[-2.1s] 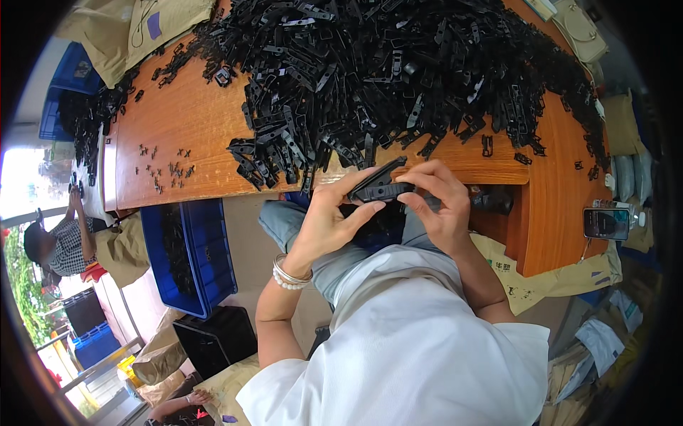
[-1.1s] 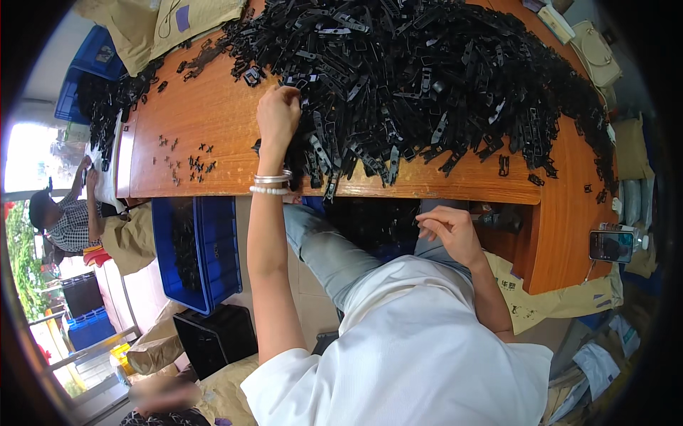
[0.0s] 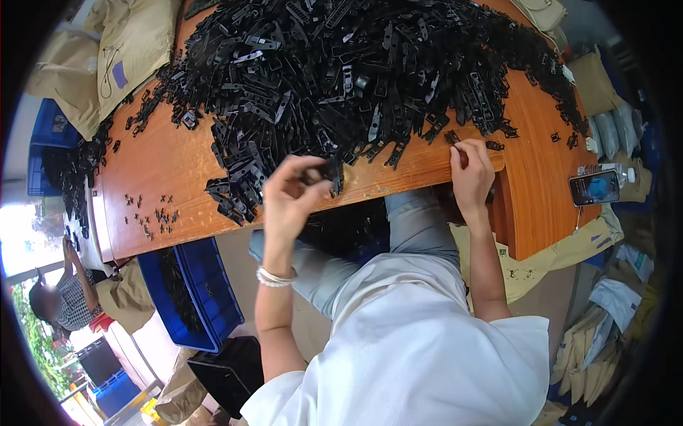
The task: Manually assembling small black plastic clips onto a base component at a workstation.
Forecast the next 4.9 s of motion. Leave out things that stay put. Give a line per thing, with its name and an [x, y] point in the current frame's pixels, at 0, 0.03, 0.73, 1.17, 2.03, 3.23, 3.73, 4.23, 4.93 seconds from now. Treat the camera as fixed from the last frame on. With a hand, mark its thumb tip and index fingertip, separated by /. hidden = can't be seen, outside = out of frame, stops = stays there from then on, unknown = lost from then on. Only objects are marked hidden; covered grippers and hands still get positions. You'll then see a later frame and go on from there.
black plastic base shell: [323, 173] [331, 180] [381, 212] [404, 196] [348, 212] [376, 195] [353, 211] [360, 214] [367, 224]
small black plastic frame clip: [454, 141] [446, 142] [388, 212] hidden hidden hidden hidden hidden hidden
long black slotted plastic strip: hidden hidden hidden hidden hidden [228, 110] [327, 192] [354, 199] hidden
left hand: [323, 180]/[314, 159] [336, 189]/[329, 166] [361, 214]/[363, 197] [297, 182]/[301, 165] [344, 223]/[336, 202] [227, 112]/[224, 105] [319, 208]/[326, 172] [354, 232]/[351, 191] [344, 216]/[340, 192]
right hand: [455, 147]/[458, 142] [448, 155]/[451, 149] [396, 225]/[394, 210] [423, 188]/[412, 187] [372, 205]/[368, 206] [394, 195]/[386, 186] [379, 206]/[371, 192] [378, 215]/[376, 196] [383, 214]/[371, 207]

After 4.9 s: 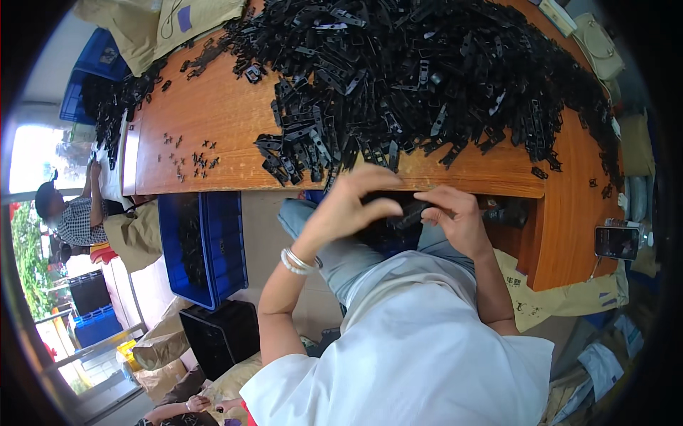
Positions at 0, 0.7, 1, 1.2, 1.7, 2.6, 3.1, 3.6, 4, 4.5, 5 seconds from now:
small black plastic frame clip: [539, 173] [539, 173] [539, 173] [539, 173] [535, 180] [456, 188] [449, 209] hidden hidden hidden hidden
black plastic base shell: hidden [258, 78] [255, 104] [257, 104] [259, 120] [418, 190] [423, 226] [444, 178] [421, 183] [422, 190] [410, 197]
long black slotted plastic strip: hidden hidden hidden hidden hidden hidden hidden [385, 160] [404, 183] hidden hidden
left hand: [392, 199]/[395, 176] [261, 84]/[261, 76] [254, 105]/[251, 102] [246, 97]/[241, 96] [233, 106]/[239, 102] [409, 193]/[418, 169] [420, 202]/[436, 219] [394, 161]/[381, 157] [410, 187]/[412, 182] [412, 200]/[414, 195] [420, 202]/[413, 204]
right hand: [428, 208]/[419, 198] [441, 214]/[433, 211] [438, 202]/[433, 199] [483, 174]/[481, 170] [532, 181]/[536, 171] [466, 199]/[464, 192] [441, 229]/[438, 220] [462, 180]/[453, 184] [446, 183]/[438, 185] [442, 190]/[438, 192] [429, 200]/[429, 190]

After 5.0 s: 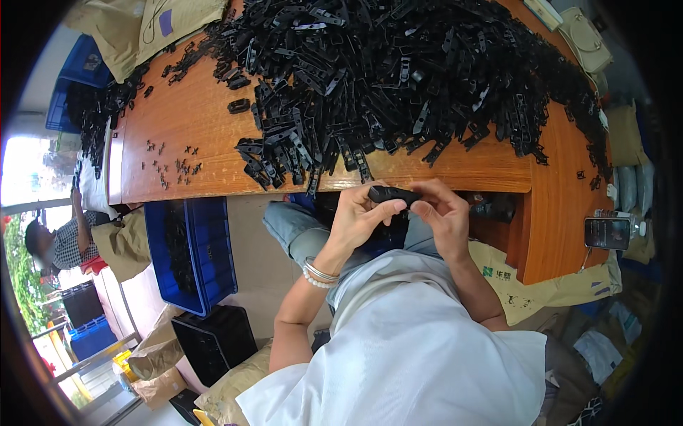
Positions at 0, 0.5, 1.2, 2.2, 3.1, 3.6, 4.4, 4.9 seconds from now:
black plastic base shell: [393, 196] [408, 194] [400, 193] [384, 205] hidden hidden hidden hidden
long black slotted plastic strip: hidden hidden [278, 99] [377, 194] hidden hidden hidden hidden
black plastic base shell: hidden hidden hidden hidden hidden hidden [275, 96] [310, 108]
left hand: [403, 201]/[397, 203] [287, 99]/[289, 95] [273, 110]/[272, 109] [378, 220]/[381, 183] [237, 109]/[237, 98] [231, 111]/[226, 114] [273, 96]/[268, 87] [309, 110]/[303, 96]
right hand: [413, 199]/[413, 188] [425, 192]/[416, 185] [418, 192]/[411, 184] [399, 207]/[400, 179] [413, 214]/[405, 203] [500, 153]/[500, 147] [476, 165]/[489, 148] [523, 173]/[526, 167]

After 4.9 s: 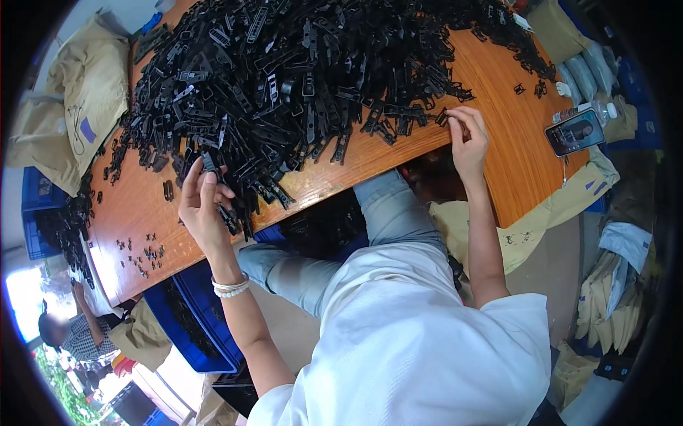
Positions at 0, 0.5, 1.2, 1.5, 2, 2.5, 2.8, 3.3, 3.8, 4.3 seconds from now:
black plastic base shell: [210, 168] [342, 186] [368, 205] [437, 165] [433, 142] [395, 146] [374, 155] [379, 187] [362, 213] [367, 227]
small black plastic frame clip: [442, 117] [437, 125] [387, 199] hidden hidden hidden hidden hidden hidden hidden
small black plastic frame clip: hidden hidden hidden hidden hidden hidden [409, 150] [408, 184] hidden hidden
left hand: [208, 172]/[202, 159] [322, 186]/[344, 173] [345, 202]/[361, 205] [363, 158]/[362, 149] [392, 116]/[386, 114] [378, 144]/[386, 156] [383, 155]/[382, 151] [376, 188]/[379, 185] [369, 217]/[366, 211] [368, 233]/[367, 227]
right hand: [451, 119]/[452, 112] [438, 137]/[438, 129] [380, 214]/[379, 199] [456, 157]/[439, 159] [452, 141]/[442, 137] [414, 148]/[415, 144] [405, 158]/[408, 154] [419, 178]/[400, 180] [429, 173]/[426, 165] [383, 241]/[377, 216]

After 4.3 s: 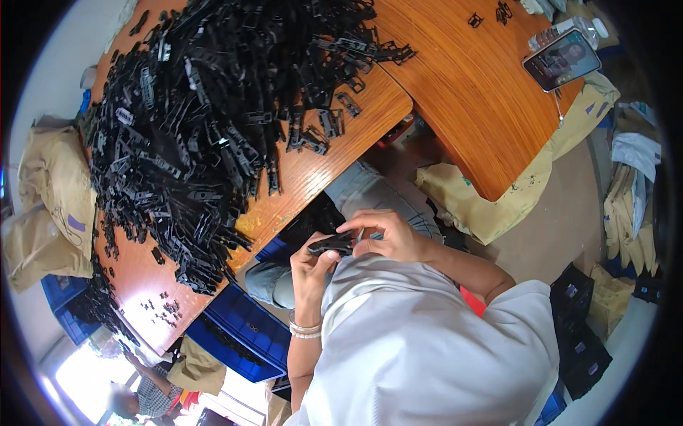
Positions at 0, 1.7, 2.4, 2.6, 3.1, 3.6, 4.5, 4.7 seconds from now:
black plastic base shell: [332, 244] hidden hidden [365, 179] [323, 242] [327, 239] [332, 235] [330, 233]
small black plastic frame clip: hidden hidden hidden hidden hidden [287, 181] [306, 172] [306, 172]
left hand: [335, 249]/[335, 240] [349, 215]/[355, 199] [378, 206]/[394, 192] [374, 186]/[374, 167] [329, 243]/[315, 227] [332, 242]/[319, 231] [337, 234]/[329, 226] [336, 231]/[329, 225]

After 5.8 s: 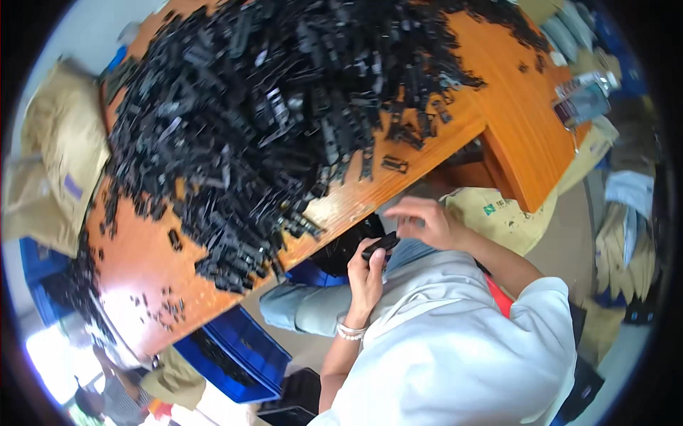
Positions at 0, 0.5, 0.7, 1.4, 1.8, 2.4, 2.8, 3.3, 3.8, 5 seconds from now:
black plastic base shell: [380, 246] [373, 218] [373, 218] [439, 154] [429, 135] [429, 123] [421, 127] [421, 127] [426, 176] [374, 245]
long black slotted plastic strip: hidden hidden hidden hidden hidden hidden hidden [360, 97] [384, 182] [367, 242]
left hand: [380, 249]/[381, 242] [243, 254]/[241, 250] [206, 226]/[204, 225] [413, 101]/[409, 98] [402, 85]/[392, 87] [398, 81]/[388, 84] [403, 78]/[391, 79] [376, 82]/[367, 83] [387, 192]/[383, 171] [377, 258]/[365, 232]
right hand: [401, 224]/[395, 212] [383, 219]/[379, 210] [385, 215]/[381, 207] [450, 157]/[445, 152] [427, 138]/[428, 129] [427, 125]/[421, 121] [426, 127]/[419, 122] [433, 124]/[425, 120] [443, 174]/[429, 156] [388, 242]/[375, 223]

